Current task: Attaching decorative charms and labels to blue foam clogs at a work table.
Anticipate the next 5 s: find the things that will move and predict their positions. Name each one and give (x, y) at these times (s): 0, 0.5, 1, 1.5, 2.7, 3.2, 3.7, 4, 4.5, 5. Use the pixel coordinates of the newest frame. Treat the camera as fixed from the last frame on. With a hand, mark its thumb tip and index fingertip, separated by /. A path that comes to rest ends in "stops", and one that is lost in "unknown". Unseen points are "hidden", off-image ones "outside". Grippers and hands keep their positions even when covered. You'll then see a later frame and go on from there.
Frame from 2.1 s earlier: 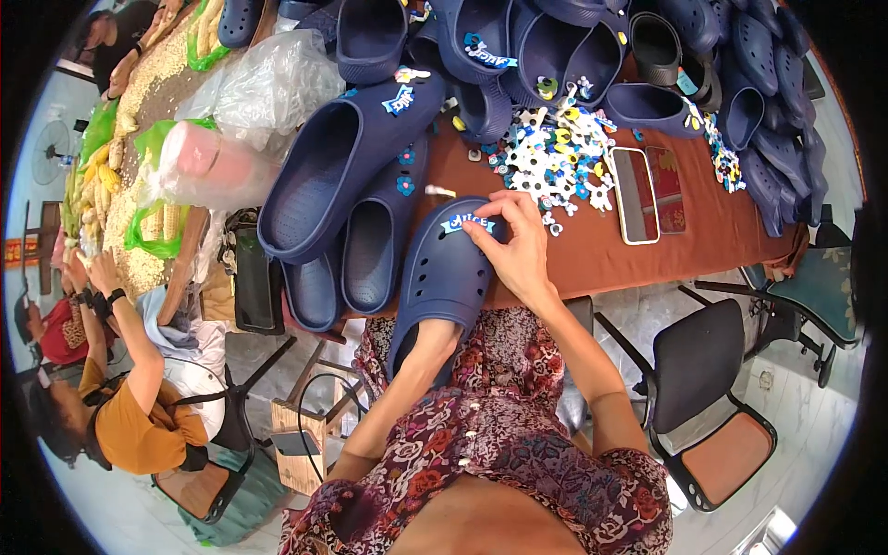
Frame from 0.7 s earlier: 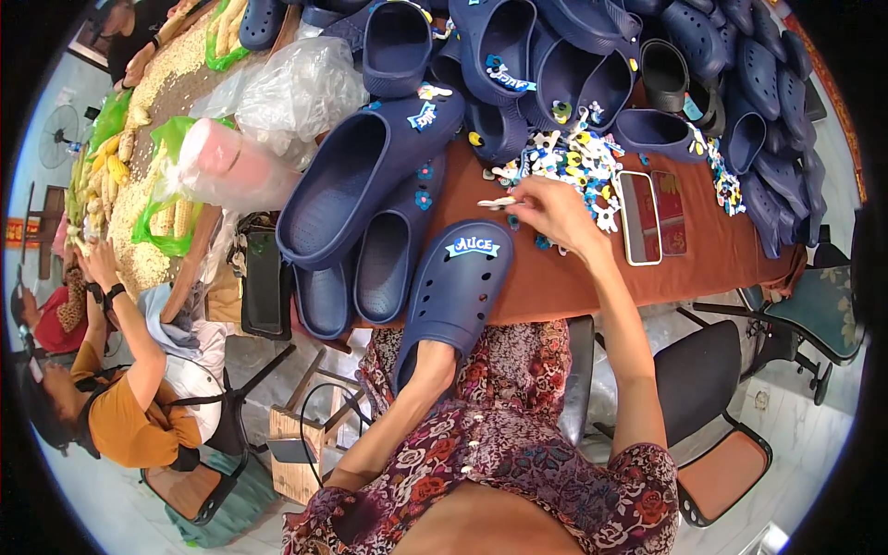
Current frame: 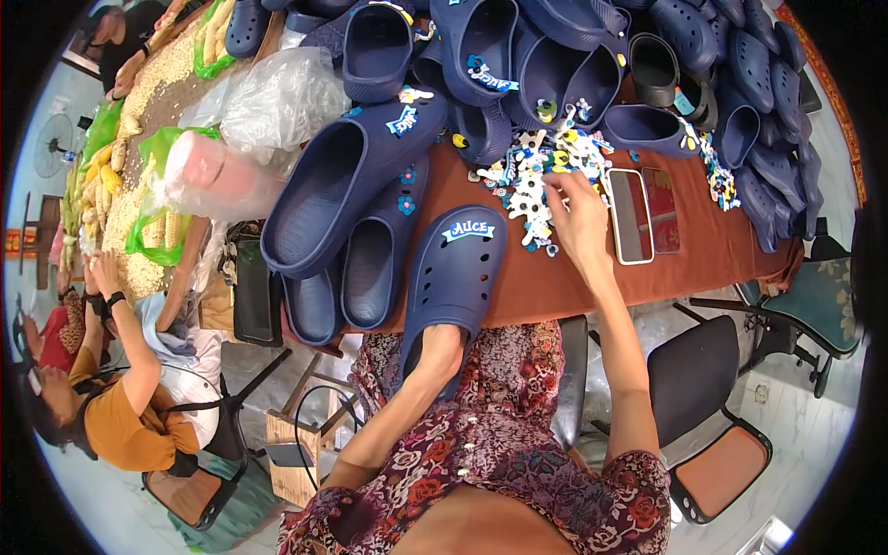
round yellow charm: hidden hidden hidden (565, 163) (502, 264) (493, 276) (488, 282) (490, 285) (484, 276) (484, 278)
left hand: (453, 295)/(455, 280) (455, 294)/(456, 281) (457, 292)/(456, 276) (459, 292)/(460, 276) (455, 282)/(463, 268) (458, 294)/(459, 277) (456, 297)/(458, 281) (458, 300)/(462, 283) (469, 312)/(470, 293) (472, 328)/(472, 306)
right hand: (549, 190)/(550, 181) (552, 165)/(559, 161) (569, 167)/(573, 161) (570, 165)/(569, 154) (504, 273)/(505, 252) (499, 281)/(495, 259) (495, 283)/(487, 267) (494, 282)/(488, 271) (488, 273)/(486, 266) (487, 286)/(483, 270)

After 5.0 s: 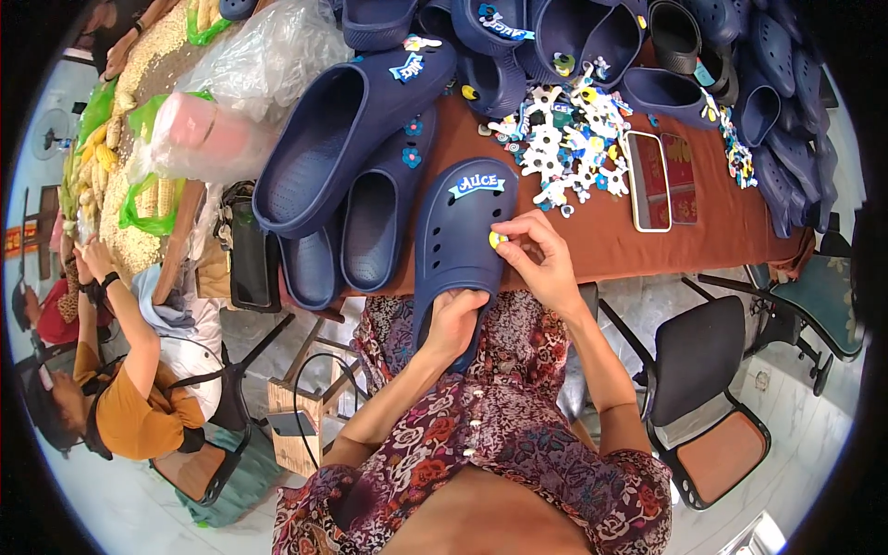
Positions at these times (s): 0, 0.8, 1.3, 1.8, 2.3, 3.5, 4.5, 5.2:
navy clog with Alice label: (461, 250) (459, 249) (460, 248) (459, 251) (458, 251) (463, 256) (460, 265) (460, 277)
Alice banner charm: (477, 185) (475, 185) (473, 186) (480, 186) (481, 188) (492, 193) (546, 225) hidden
round yellow charm: (495, 239) (500, 238) (497, 240) (498, 243) (498, 247) (508, 253) hidden (529, 295)
white and blue character charm: hidden hidden hidden hidden hidden (597, 143) (481, 255) (509, 271)
left hand: (481, 292)/(481, 269) (468, 290)/(478, 258) (451, 280)/(462, 243) (452, 271)/(463, 247) (450, 271)/(465, 255) (439, 269)/(457, 243) (463, 262)/(473, 253) (500, 287)/(498, 266)
right hand: (498, 247)/(494, 229) (498, 243)/(499, 229) (512, 239)/(512, 220) (596, 205)/(606, 183) (594, 199)/(595, 189) (596, 150)/(597, 148) (516, 269)/(482, 261) (522, 274)/(518, 247)

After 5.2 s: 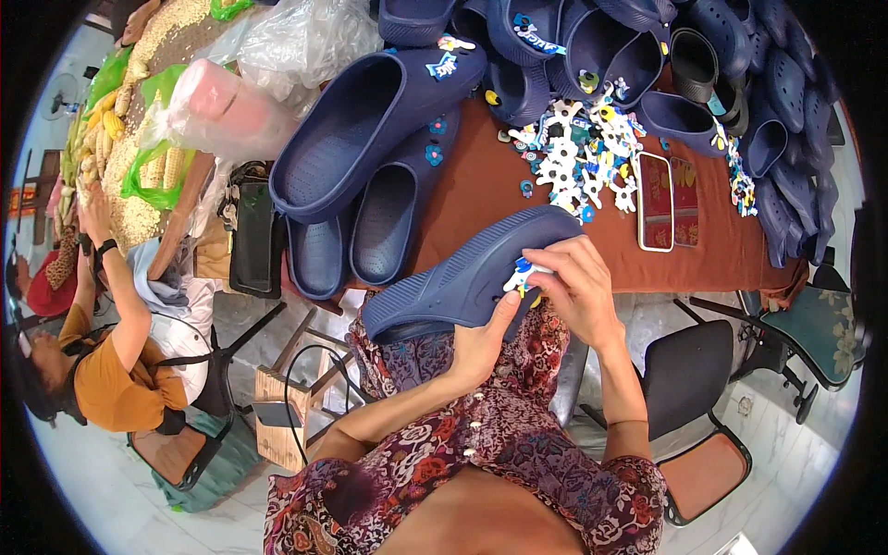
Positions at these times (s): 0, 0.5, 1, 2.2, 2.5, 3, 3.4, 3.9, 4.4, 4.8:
navy clog with Alice label: (469, 277) (467, 283) (469, 298) (463, 277) (460, 269) (477, 238) (509, 185) (540, 49) outside outside
Alice banner charm: hidden hidden hidden hidden hidden (536, 189) (563, 119) outside hidden hidden
round yellow charm: (536, 301) (535, 303) hidden (530, 302) (529, 294) (534, 249) (571, 195) outside outside outside
white and blue character charm: (520, 276) (523, 282) (534, 298) (505, 259) (491, 248) (476, 210) (493, 153) outside outside outside
left hand: (509, 291)/(507, 271) (514, 297)/(512, 279) (522, 314)/(519, 300) (489, 275)/(487, 254) (472, 263)/(485, 255) (477, 248)/(488, 229) (498, 205)/(504, 182) (511, 282)/(528, 254) (442, 276)/(449, 258) (443, 272)/(449, 254)
right hand: (532, 279)/(531, 253) (534, 280)/(539, 264) (546, 299)/(557, 294) (532, 262)/(529, 250) (519, 251)/(508, 237) (544, 286)/(559, 265) (468, 308)/(501, 260) (582, 142)/(585, 115) outside (520, 44)/(517, 29)

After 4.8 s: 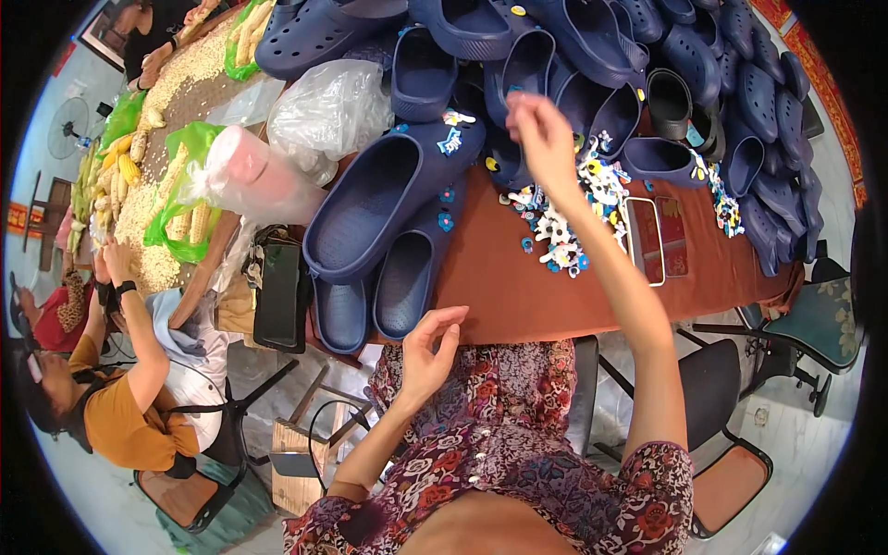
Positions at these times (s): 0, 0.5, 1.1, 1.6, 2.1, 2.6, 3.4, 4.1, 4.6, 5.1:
white and blue character charm: (449, 6) outside outside outside outside outside hidden hidden hidden hidden
navy clog with Alice label and rabbit charm: (388, 194) (388, 194) (379, 183) (368, 172) stops
plain navy clog: (327, 35) (327, 35) (327, 35) (327, 35) (327, 35) (326, 30) (322, 18) (548, 300) (490, 309) (487, 303)
left hand: (457, 325)/(462, 309) (475, 258)/(464, 225) (398, 186)/(438, 172) (423, 210)/(435, 190) (380, 33)/(382, 16) (356, 23)/(358, 11) (322, 5)/outside (510, 350)/(518, 345) (480, 358)/(482, 352) (517, 358)/(519, 352)
right hand: (514, 115)/(511, 101) (495, 174)/(492, 153) (512, 231)/(512, 204) (466, 178)/(466, 174) (482, 171)/(480, 167) (500, 223)/(484, 196) (548, 298)/(541, 289) (607, 294)/(595, 285) (512, 362)/(526, 324) (576, 282)/(576, 268)

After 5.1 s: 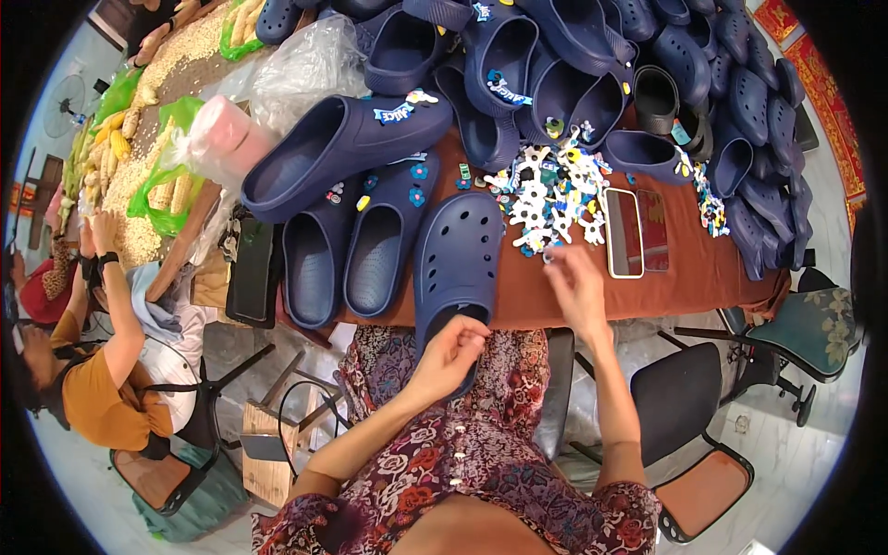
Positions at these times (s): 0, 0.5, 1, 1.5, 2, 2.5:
plain navy clog: (457, 284) (458, 283) (452, 285) (437, 303) (437, 306) (445, 301)
white rabbit charm: hidden (534, 241) (488, 222) (492, 255) (486, 259) (483, 255)
left hand: (485, 342)/(489, 337) (443, 284)/(449, 275) (467, 247)/(470, 238) (466, 278)/(470, 265) (469, 280)/(472, 264) (493, 274)/(495, 257)
right hand: (550, 268)/(550, 253) (535, 250)/(537, 234) (493, 224)/(491, 209) (501, 255)/(499, 245) (493, 259)/(501, 223) (495, 261)/(492, 224)

